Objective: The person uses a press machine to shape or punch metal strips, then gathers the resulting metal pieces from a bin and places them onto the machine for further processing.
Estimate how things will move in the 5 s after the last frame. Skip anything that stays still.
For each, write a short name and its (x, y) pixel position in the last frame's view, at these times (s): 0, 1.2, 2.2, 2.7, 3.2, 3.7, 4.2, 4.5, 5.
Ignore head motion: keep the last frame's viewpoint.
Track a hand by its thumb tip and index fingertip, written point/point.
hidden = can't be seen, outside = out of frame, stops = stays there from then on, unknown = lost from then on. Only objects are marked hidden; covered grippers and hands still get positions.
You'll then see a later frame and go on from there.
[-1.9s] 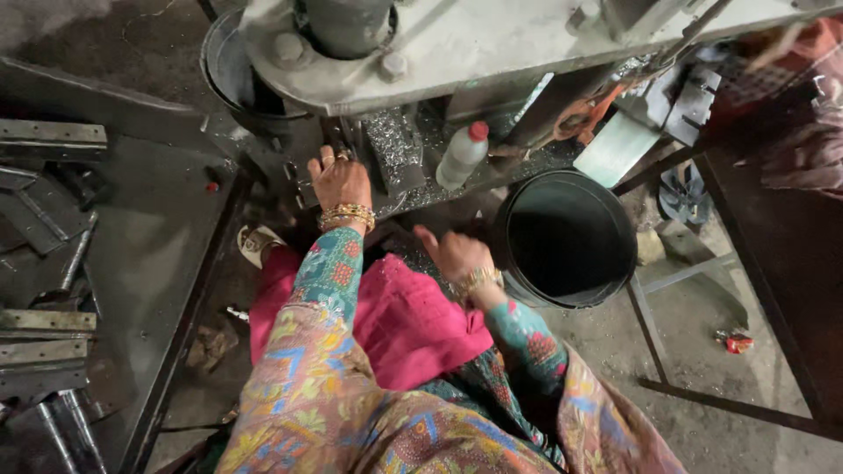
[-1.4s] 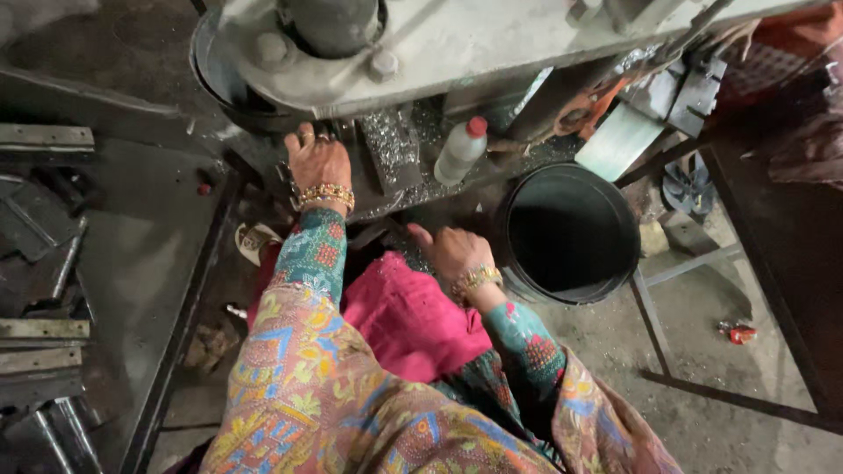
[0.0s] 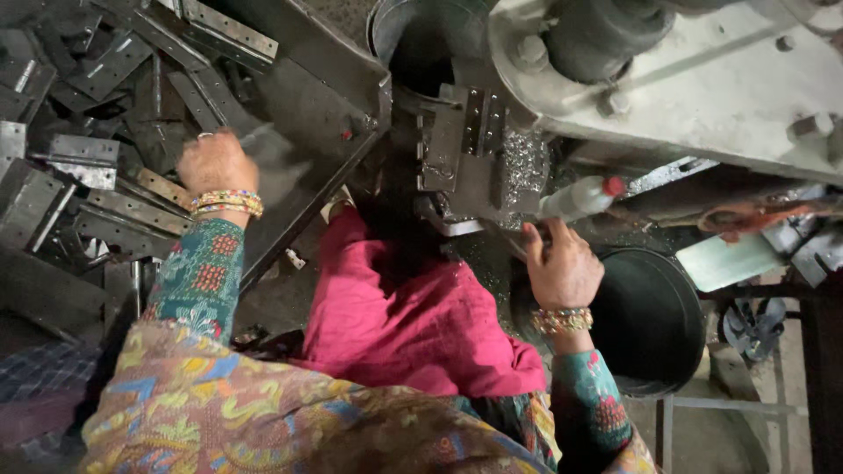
bent metal lever handle: (501, 232) (497, 244) (481, 270) (479, 269) (478, 270) (484, 264) (487, 264) (492, 252) (502, 243)
steel hinge: (245, 140) (471, 198) (467, 190) (464, 186) (463, 174) (472, 147) (470, 128) (473, 189) (476, 160)
left hand: (235, 153)/(227, 149) (453, 228)/(458, 199) (460, 213)/(457, 205) (458, 207)/(454, 198) (450, 198)/(446, 198) (460, 171)/(456, 171) (463, 144)/(458, 143) (463, 223)/(461, 174) (457, 189)/(465, 154)
right hand: (527, 227)/(544, 227) (511, 260)/(514, 264) (504, 285)/(506, 287) (501, 287)/(506, 291) (503, 292)/(506, 296) (500, 293)/(507, 293) (493, 297)/(510, 289) (500, 272)/(512, 274) (521, 262)/(525, 259)

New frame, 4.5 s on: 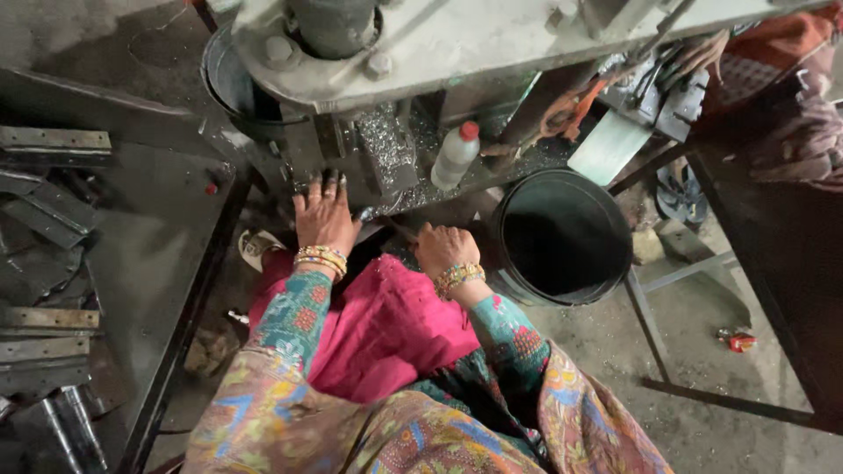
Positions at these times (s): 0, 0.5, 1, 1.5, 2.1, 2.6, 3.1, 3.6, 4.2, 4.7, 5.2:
bent metal lever handle: (402, 230) (400, 217) (400, 225) (398, 223) (401, 232) (404, 237) (403, 244) (401, 238) (398, 222) (396, 223) (411, 251)
steel hinge: (329, 182) (331, 158) (353, 143) (342, 180) (336, 163) (339, 156) (325, 150) hidden hidden hidden hidden
steel hinge: (51, 215) (51, 215) (51, 215) (51, 215) (51, 215) (51, 215) (51, 215) (51, 215) (78, 204) (326, 194) (329, 176)
left hand: (363, 216)/(340, 174) (350, 189)/(343, 156) (367, 164)/(365, 154) (356, 209)/(353, 207) (351, 191)/(347, 191) (353, 179)/(351, 177) (341, 167)/(339, 172) (326, 188)/(313, 170) (145, 233)/(128, 234) (365, 222)/(357, 195) (355, 205)/(352, 197)
right hand: (417, 245)/(429, 241) (424, 227)/(428, 222) (420, 231)/(427, 226) (419, 232)/(423, 237) (417, 246)/(436, 245) (424, 255)/(440, 252) (433, 254)/(439, 259) (432, 258)/(442, 245) (424, 209)/(440, 215) (409, 234)/(424, 225) (435, 277)/(447, 273)

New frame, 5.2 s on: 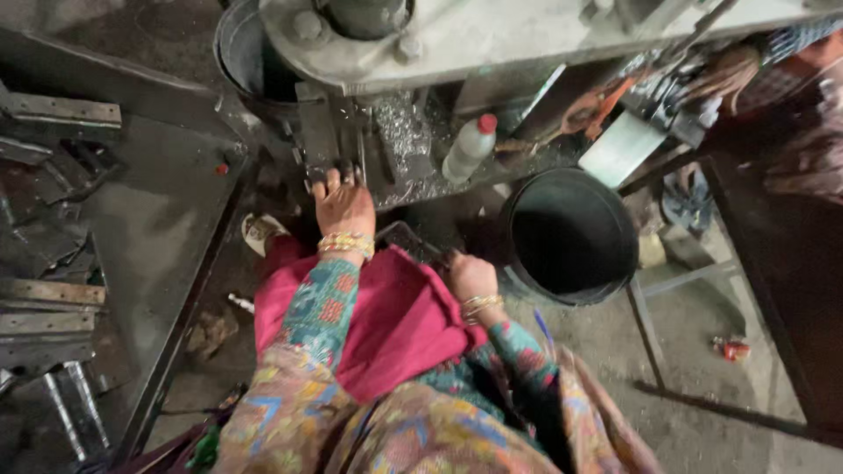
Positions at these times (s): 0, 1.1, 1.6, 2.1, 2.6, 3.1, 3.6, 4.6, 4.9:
steel hinge: (348, 158) (352, 136) (333, 115) (361, 180) (350, 173) (347, 162) (351, 148) (330, 128) (328, 128)
left hand: (366, 190)/(363, 182) (360, 157)/(355, 141) (348, 135)/(344, 123) (366, 213)/(370, 200) (360, 202)/(355, 186) (361, 188)/(358, 181) (366, 173)/(360, 171) (347, 142)/(346, 140) (352, 146)/(349, 149)
right hand: (442, 268)/(455, 265) (441, 261)/(450, 268) (426, 266)/(442, 268) (417, 235)/(438, 237) (424, 240)/(440, 238) (440, 259)/(449, 261) (441, 264)/(449, 263) (434, 257)/(450, 255) (438, 246)/(455, 248)

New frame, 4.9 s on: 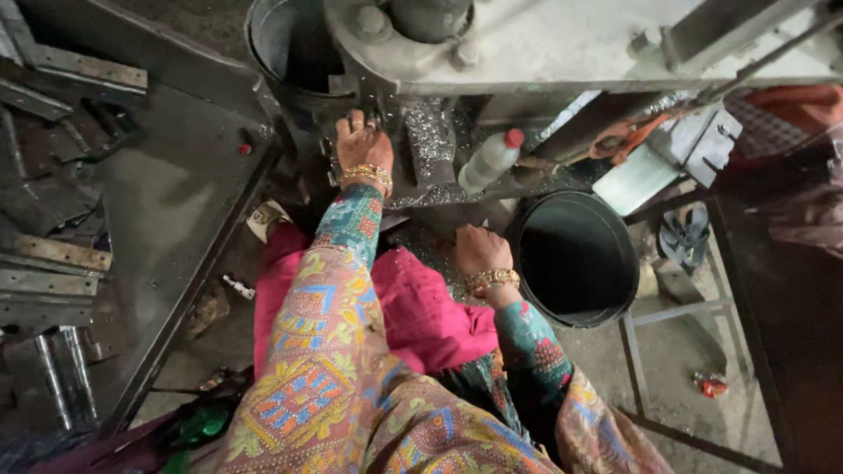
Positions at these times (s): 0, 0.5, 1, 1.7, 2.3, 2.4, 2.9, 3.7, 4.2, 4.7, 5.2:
bent metal lever handle: (429, 230) (427, 223) (424, 203) (432, 211) (430, 209) (430, 210) (433, 211) (434, 221) (425, 217) (430, 221) (422, 249)
steel hinge: hidden hidden hidden hidden hidden hidden hidden (152, 194) (192, 175) (396, 154) (367, 165)
steel hinge: hidden hidden hidden (165, 207) (165, 207) (165, 207) (195, 170) (179, 201) stops
left hand: (378, 138)/(374, 140) (267, 177)/(260, 172) (141, 212)/(131, 211) (90, 188)/(61, 200) (163, 208)/(160, 188) (165, 211)/(160, 187) (171, 182)/(169, 180) (196, 211)/(176, 209) (184, 193)/(166, 185) (400, 204)/(410, 175) (376, 193)/(375, 181)
right hand: (450, 246)/(465, 250) (456, 231)/(475, 220) (449, 202)/(466, 200) (449, 208)/(464, 208) (449, 208)/(465, 206) (449, 207)/(467, 206) (450, 212)/(468, 211) (453, 224)/(469, 220) (445, 223)/(462, 226) (442, 237)/(456, 230) (443, 267)/(449, 265)

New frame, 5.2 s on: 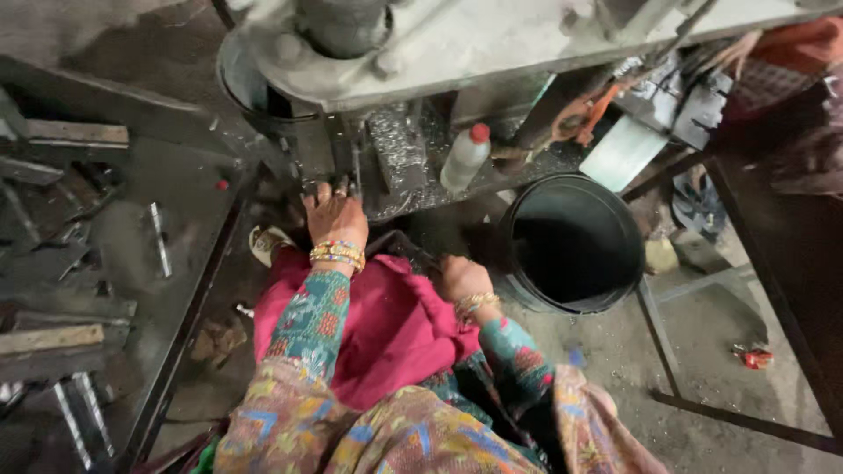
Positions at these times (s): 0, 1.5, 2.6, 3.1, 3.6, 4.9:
bent metal lever handle: (414, 250) (414, 241) (411, 235) (403, 230) (415, 238) (417, 241)
steel hinge: (342, 176) (337, 153) (333, 137) (327, 142) (358, 152) (343, 156)
left hand: (356, 202)/(354, 191) (357, 182)/(352, 174) (347, 158)/(344, 154) (348, 161)/(344, 138) (372, 179)/(372, 163) (364, 190)/(360, 194)
right hand: (437, 265)/(443, 262) (439, 260)/(448, 260) (431, 257)/(445, 260) (420, 235)/(440, 232) (426, 202)/(441, 212) (431, 262)/(451, 259)

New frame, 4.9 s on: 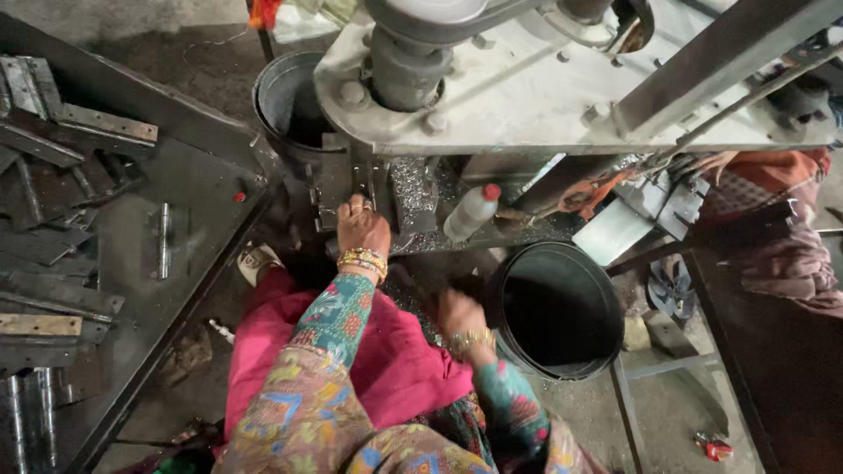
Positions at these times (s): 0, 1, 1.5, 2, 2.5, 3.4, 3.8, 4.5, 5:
bent metal lever handle: (416, 279) (413, 288) (414, 280) (410, 294) (411, 263) (411, 259) (418, 281) (420, 273) (415, 279)
steel hinge: (365, 188) (362, 180) (360, 170) (341, 182) hidden hidden hidden hidden hidden
steel hinge: (163, 241) (163, 241) (163, 241) (163, 241) (177, 227) (374, 213) (368, 190) (370, 182) (369, 175)
left hand: (378, 222)/(373, 225) (372, 206)/(370, 210) (372, 192)/(368, 194) (364, 201)/(363, 197) (207, 248)/(170, 238) (386, 236)/(381, 229) (377, 215)/(373, 212) (381, 215)/(374, 208) (373, 206)/(370, 192)
right hand: (427, 301)/(445, 302) (422, 308)/(431, 306) (426, 305)/(443, 306) (428, 319)/(442, 318) (427, 265)/(444, 262) (420, 265)/(443, 268) (430, 303)/(451, 312) (429, 300)/(446, 315) (422, 299)/(442, 320)

